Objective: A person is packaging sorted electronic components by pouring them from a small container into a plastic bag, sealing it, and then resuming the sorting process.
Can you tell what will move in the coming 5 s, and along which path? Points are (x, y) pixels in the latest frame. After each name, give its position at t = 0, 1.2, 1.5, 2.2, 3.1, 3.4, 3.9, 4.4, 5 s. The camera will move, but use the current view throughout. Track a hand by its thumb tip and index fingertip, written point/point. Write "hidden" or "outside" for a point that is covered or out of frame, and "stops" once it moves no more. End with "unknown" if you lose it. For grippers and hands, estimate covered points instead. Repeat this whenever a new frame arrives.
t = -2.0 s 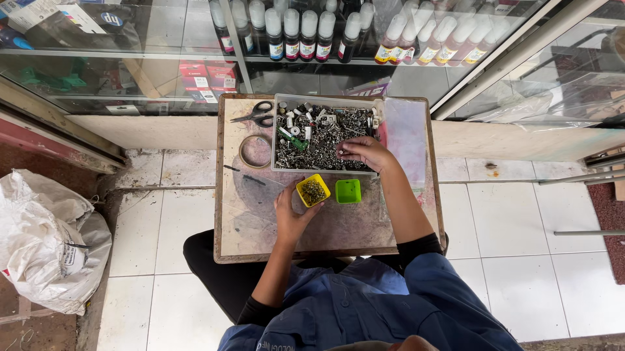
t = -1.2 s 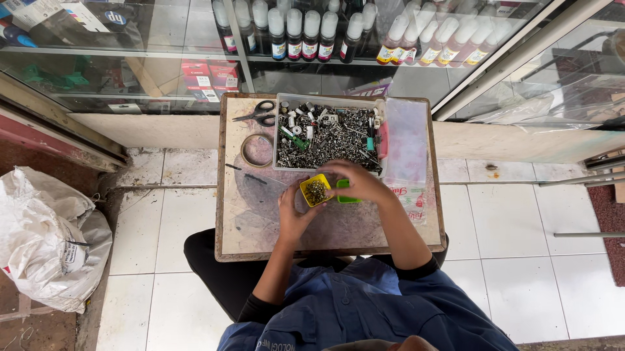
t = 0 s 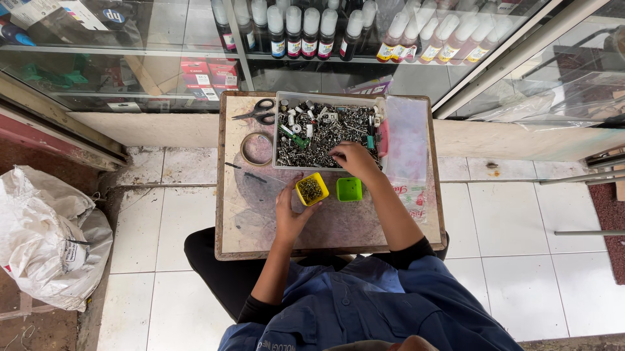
small yellow plastic cup: (311, 189) (312, 192) (314, 192) (321, 200) (328, 190) (328, 190) (328, 190) (328, 190) (327, 199)
small clear plastic bag: (265, 192) (265, 192) (265, 192) (271, 196) (292, 195) (286, 189) (291, 186) (284, 187) (280, 187)
left hand: (319, 201)/(300, 177) (322, 204)/(303, 178) (323, 206)/(304, 178) (307, 218)/(293, 199) (299, 202)/(298, 203) (311, 210)/(301, 209) (306, 214)/(313, 197) (300, 208)/(303, 195) (294, 202)/(296, 190)
right hand: (334, 157)/(330, 155) (321, 184)/(321, 180) (324, 195)/(321, 174) (320, 214)/(333, 191) (315, 213)/(314, 208) (311, 203)/(313, 192) (321, 197)/(319, 196) (315, 203)/(313, 198) (325, 211)/(335, 190)

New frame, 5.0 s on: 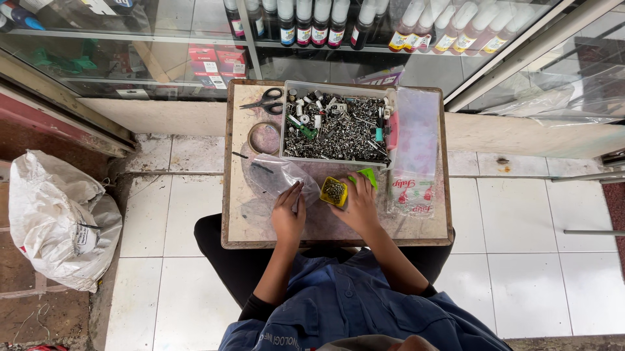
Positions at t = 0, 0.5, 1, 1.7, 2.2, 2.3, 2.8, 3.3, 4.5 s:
small yellow plastic cup: (334, 191) (327, 203) (327, 194) (324, 194) (320, 171) (321, 168) (319, 164) (325, 164) (382, 184)
small clear plastic bag: (287, 177) (292, 178) (285, 178) (286, 178) (301, 179) (306, 178) (307, 181) (311, 179) (299, 174)
left hand: (301, 193)/(303, 181) (308, 195)/(314, 177) (308, 199)/(309, 178) (308, 198)/(307, 177) (307, 179)/(307, 165) (307, 174)/(308, 161) (310, 166)/(315, 157) (310, 167)/(312, 157) (291, 150)/(306, 149)
right hand: (332, 203)/(342, 182) (328, 217)/(337, 180) (323, 208)/(332, 179) (318, 205)/(322, 176) (317, 190)/(318, 162) (316, 184)/(318, 158) (310, 180)/(323, 158) (330, 183)/(315, 147) (370, 193)/(389, 174)

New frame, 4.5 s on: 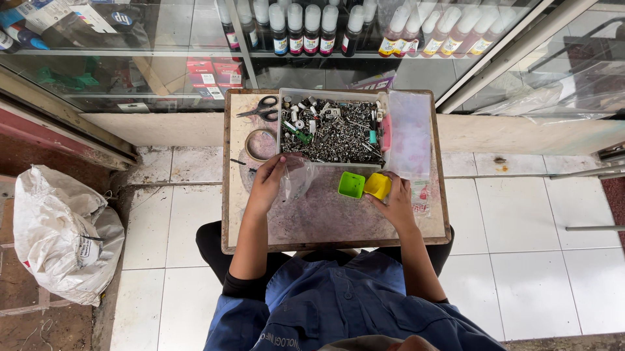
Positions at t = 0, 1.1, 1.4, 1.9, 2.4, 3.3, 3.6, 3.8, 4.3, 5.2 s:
small clear plastic bag: (295, 176) (296, 176) (301, 175) (306, 165) (310, 182) (312, 215) (314, 218) stops
left hand: (287, 154)/(301, 152) (293, 155)/(307, 154) (280, 163)/(301, 148) (294, 179)/(294, 179) (290, 184)/(294, 173) (304, 206)/(306, 191) (301, 212)/(307, 204) (303, 218)/(309, 212) stops
right hand: (367, 195)/(385, 175) (334, 194)/(335, 180) (311, 183)/(309, 173) (323, 173)/(320, 157) (329, 177)/(324, 174) (328, 206)/(322, 204) (327, 217)/(318, 211) (331, 220)/(318, 213) (333, 224)/(322, 211) (325, 225)/(317, 208)

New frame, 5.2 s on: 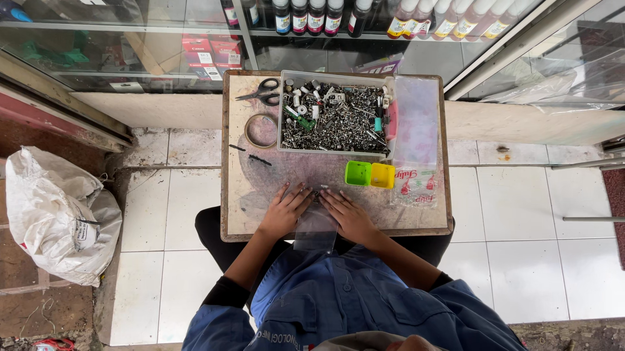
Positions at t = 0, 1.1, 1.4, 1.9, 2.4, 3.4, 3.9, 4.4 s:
small clear plastic bag: (316, 213) (318, 191) (318, 181) (320, 184) (319, 182) (320, 179) stops
left hand: (302, 208)/(312, 199) (303, 183)/(298, 180) (303, 178)/(296, 179) (317, 198)/(325, 184) (312, 194)/(315, 174) (310, 190)/(295, 177) (311, 186)/(301, 178) (311, 186)/(306, 181)
right hand: (326, 216)/(318, 198) (334, 188)/(337, 192) (328, 179)/(337, 189) (334, 184)/(343, 193) (323, 208)/(330, 183) (334, 195)/(343, 189) (333, 190)/(342, 177) (331, 189)/(340, 177)

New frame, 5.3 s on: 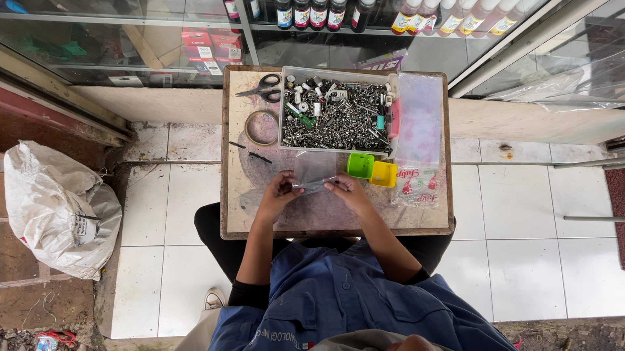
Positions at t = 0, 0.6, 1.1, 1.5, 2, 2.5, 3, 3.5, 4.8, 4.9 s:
small clear plastic bag: (313, 174) (316, 182) (314, 179) (312, 180) (314, 187) (314, 180) (314, 177) (313, 173) (317, 198) (319, 197)
left hand: (304, 189)/(296, 175) (309, 186)/(307, 178) (306, 179)/(304, 177) (302, 182)/(300, 177) (302, 199)/(304, 196) (302, 186)/(297, 184) (298, 188)/(289, 179) (318, 202)/(317, 190) (309, 205)/(312, 190) (311, 205)/(312, 190)
right hand: (325, 186)/(323, 178) (327, 186)/(329, 184) (323, 189)/(326, 171) (323, 182)/(324, 178) (331, 200)/(329, 200) (326, 190)/(329, 193) (327, 185)/(330, 185) (317, 201)/(309, 183) (325, 202)/(326, 195) (326, 199)/(325, 193)

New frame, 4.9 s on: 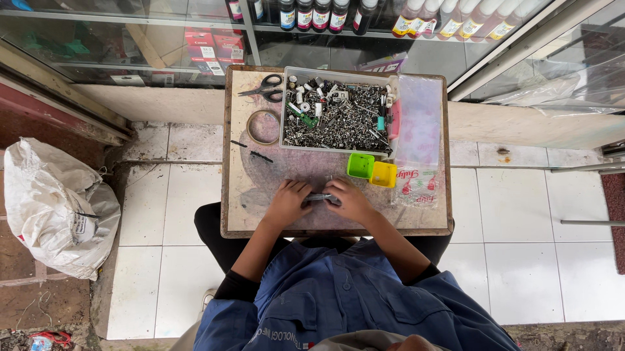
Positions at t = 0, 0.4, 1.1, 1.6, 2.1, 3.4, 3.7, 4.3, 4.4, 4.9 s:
small clear plastic bag: (318, 197) (317, 190) (319, 190) (320, 191) (319, 184) (318, 179) (318, 176) (308, 182) stops
left hand: (311, 205)/(312, 190) (316, 191)/(314, 178) (314, 189)/(313, 179) (319, 191)/(315, 180) (318, 187)/(315, 182) (320, 184)/(318, 174) (317, 178)/(314, 170) (304, 188)/(296, 177) (303, 190)/(298, 181) (302, 186)/(293, 176)
right hand: (326, 199)/(325, 193) (329, 190)/(329, 175) (330, 188)/(330, 177) (328, 191)/(326, 180) (327, 183)/(326, 175) (327, 183)/(325, 169) (323, 178)/(323, 164) (320, 183)/(317, 176) stops

